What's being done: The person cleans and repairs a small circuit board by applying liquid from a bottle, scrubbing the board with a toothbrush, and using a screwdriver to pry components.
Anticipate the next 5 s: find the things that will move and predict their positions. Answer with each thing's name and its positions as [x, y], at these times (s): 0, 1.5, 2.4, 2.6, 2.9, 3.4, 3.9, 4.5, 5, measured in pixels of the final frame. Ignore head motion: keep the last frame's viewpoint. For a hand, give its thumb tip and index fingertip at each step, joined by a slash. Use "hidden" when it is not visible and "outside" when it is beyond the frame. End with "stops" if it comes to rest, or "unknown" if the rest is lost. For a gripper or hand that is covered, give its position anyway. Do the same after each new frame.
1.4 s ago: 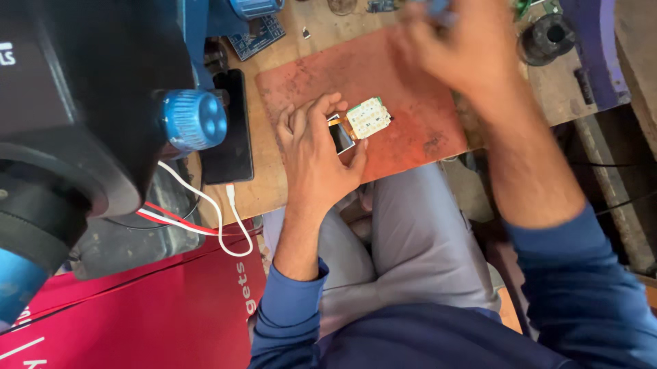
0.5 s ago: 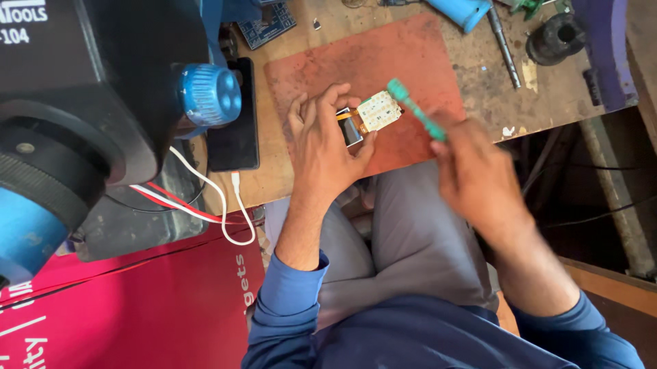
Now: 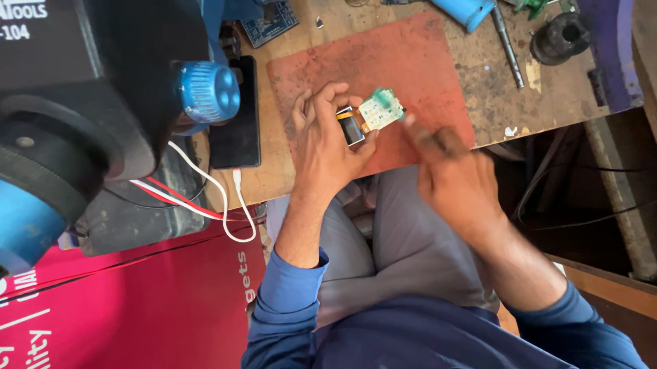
green toothbrush: [416, 131] [424, 124] [408, 153] [414, 153] [413, 151] [411, 155] [407, 150] [424, 131] [426, 134]
right hand: [427, 162]/[408, 123] [425, 158]/[411, 112] [420, 179]/[408, 140] [420, 174]/[407, 134] [419, 168]/[406, 126] [420, 173]/[408, 135] [417, 165]/[397, 122] [421, 162]/[405, 115] [424, 168]/[410, 124]

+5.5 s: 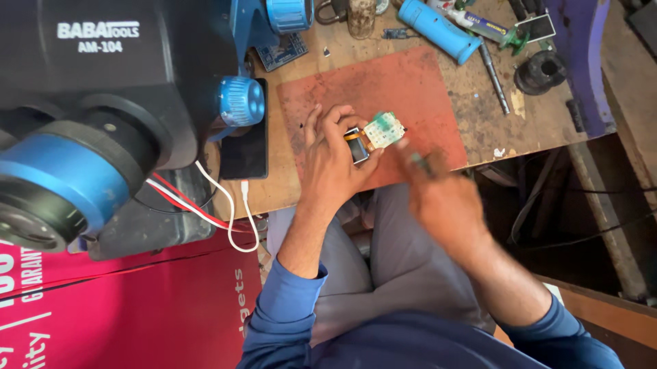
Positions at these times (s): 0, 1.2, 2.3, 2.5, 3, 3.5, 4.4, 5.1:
green toothbrush: [413, 156] [428, 158] [424, 151] [420, 145] [420, 146] [425, 164] [431, 155] [472, 130]
left hand: [378, 147]/[350, 116] [380, 148]/[351, 115] [382, 144]/[353, 111] [380, 145]/[353, 111] [380, 145]/[351, 113] [381, 144]/[351, 111] [381, 146]/[354, 113] [386, 147]/[369, 116]
right hand: [416, 183]/[401, 144] [429, 184]/[417, 150] [430, 176]/[418, 140] [424, 177]/[408, 140] [419, 179]/[406, 140] [425, 192]/[414, 155] [431, 183]/[422, 146] [474, 156]/[469, 124]

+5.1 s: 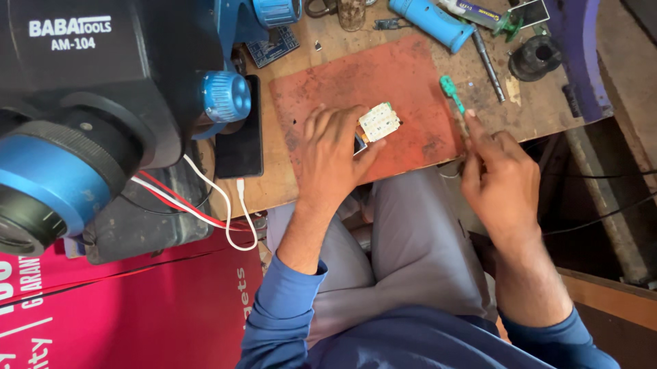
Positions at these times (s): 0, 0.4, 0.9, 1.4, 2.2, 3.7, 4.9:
green toothbrush: [468, 121] [462, 140] [455, 148] [409, 146] [410, 146] [422, 104] [438, 105]
small phone circuit board with attached screen: [378, 122] [367, 95] [372, 110] [368, 112] [369, 111] [372, 116] [377, 118]
left hand: [381, 141]/[362, 110] [365, 112]/[359, 108] [356, 102]/[359, 99] [361, 121]/[360, 102] [361, 119]/[357, 105] [375, 130]/[370, 108] [377, 133]/[371, 109]
right hand: [471, 148]/[465, 115] [467, 159]/[462, 129] [458, 162]/[455, 134] [419, 172]/[406, 136] [415, 174]/[404, 134] [429, 115]/[417, 104] [444, 112]/[432, 102]

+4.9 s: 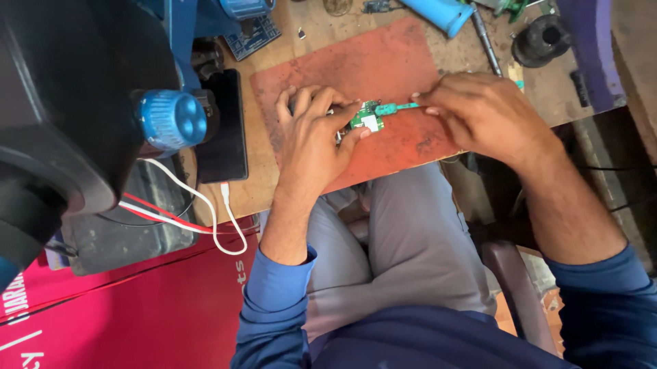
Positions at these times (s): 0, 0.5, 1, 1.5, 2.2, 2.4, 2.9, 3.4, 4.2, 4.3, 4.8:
green toothbrush: [433, 104] [466, 88] [463, 95] [443, 121] [451, 161] [455, 163] [463, 176] [457, 176] [440, 157] [454, 153] [456, 140]
small phone circuit board with attached screen: [366, 118] [366, 116] [366, 116] [363, 121] [377, 160] [378, 162] [384, 170] [381, 172] [382, 180] [382, 178] [378, 168]
left hand: [367, 134]/[360, 108] [366, 134]/[360, 106] [367, 133]/[358, 98] [367, 127]/[355, 117] [359, 152]/[351, 166] [357, 153]/[353, 169] [372, 169]/[360, 174] [378, 172]/[362, 173] [387, 191]/[371, 176] [386, 190]/[373, 172] [373, 163]/[370, 141]
right hand: [440, 110]/[426, 100] [449, 100]/[446, 89] [452, 101]/[447, 87] [413, 136]/[414, 117] [395, 178]/[410, 158] [394, 179]/[410, 160] [398, 177]/[417, 160] [398, 166]/[413, 153] [407, 165]/[416, 159] [412, 165]/[420, 150] [442, 161]/[423, 146]

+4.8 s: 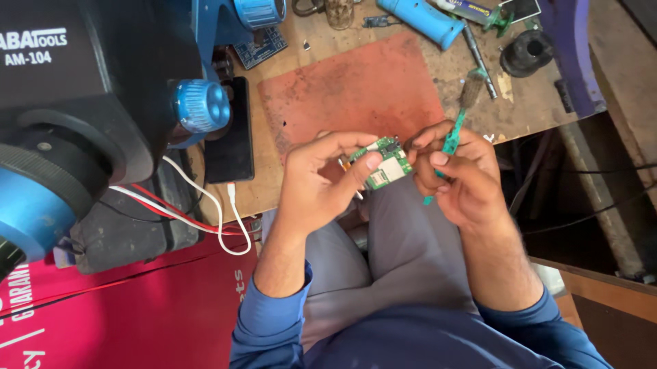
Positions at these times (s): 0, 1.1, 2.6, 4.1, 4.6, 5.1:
green toothbrush: [453, 138] [430, 143] [392, 154] [426, 144] [392, 158] [394, 159]
small phone circuit board with attached screen: [382, 164] [365, 130] stops
left hand: [377, 158]/[374, 139] [340, 154]/[331, 109] [372, 146]/[361, 127] [374, 148]/[359, 112] stops
right hand: [441, 159]/[423, 145] [430, 165]/[432, 130] [398, 184]/[388, 142] [429, 166]/[430, 131] [399, 188]/[385, 149] [401, 187]/[390, 148]

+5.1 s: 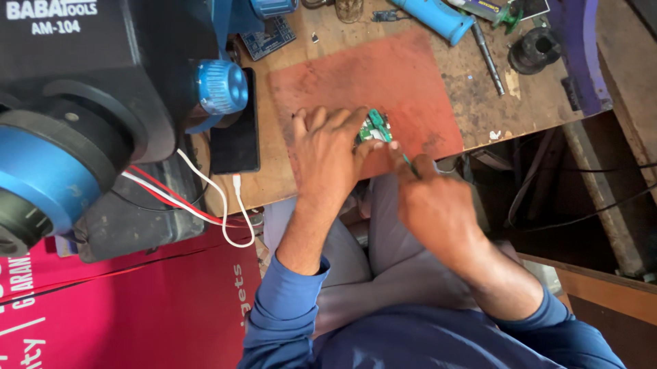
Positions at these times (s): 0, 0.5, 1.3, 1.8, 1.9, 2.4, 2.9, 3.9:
green toothbrush: [400, 154] [404, 153] [468, 126] [441, 144] [442, 146] [497, 130] [395, 141] [432, 127]
left hand: [381, 142]/[366, 108] [381, 142]/[371, 127] [374, 145]/[364, 119] [340, 161]/[324, 121] [337, 161]/[325, 121] [346, 169]/[326, 157] [363, 142]/[349, 112] [372, 135]/[358, 103]
right hand: [406, 183]/[396, 143] [409, 184]/[402, 144] [472, 146]/[461, 117] [448, 167]/[445, 141] [448, 168]/[446, 142] [492, 155]/[499, 124] [406, 171]/[395, 133] [433, 148]/[434, 112]

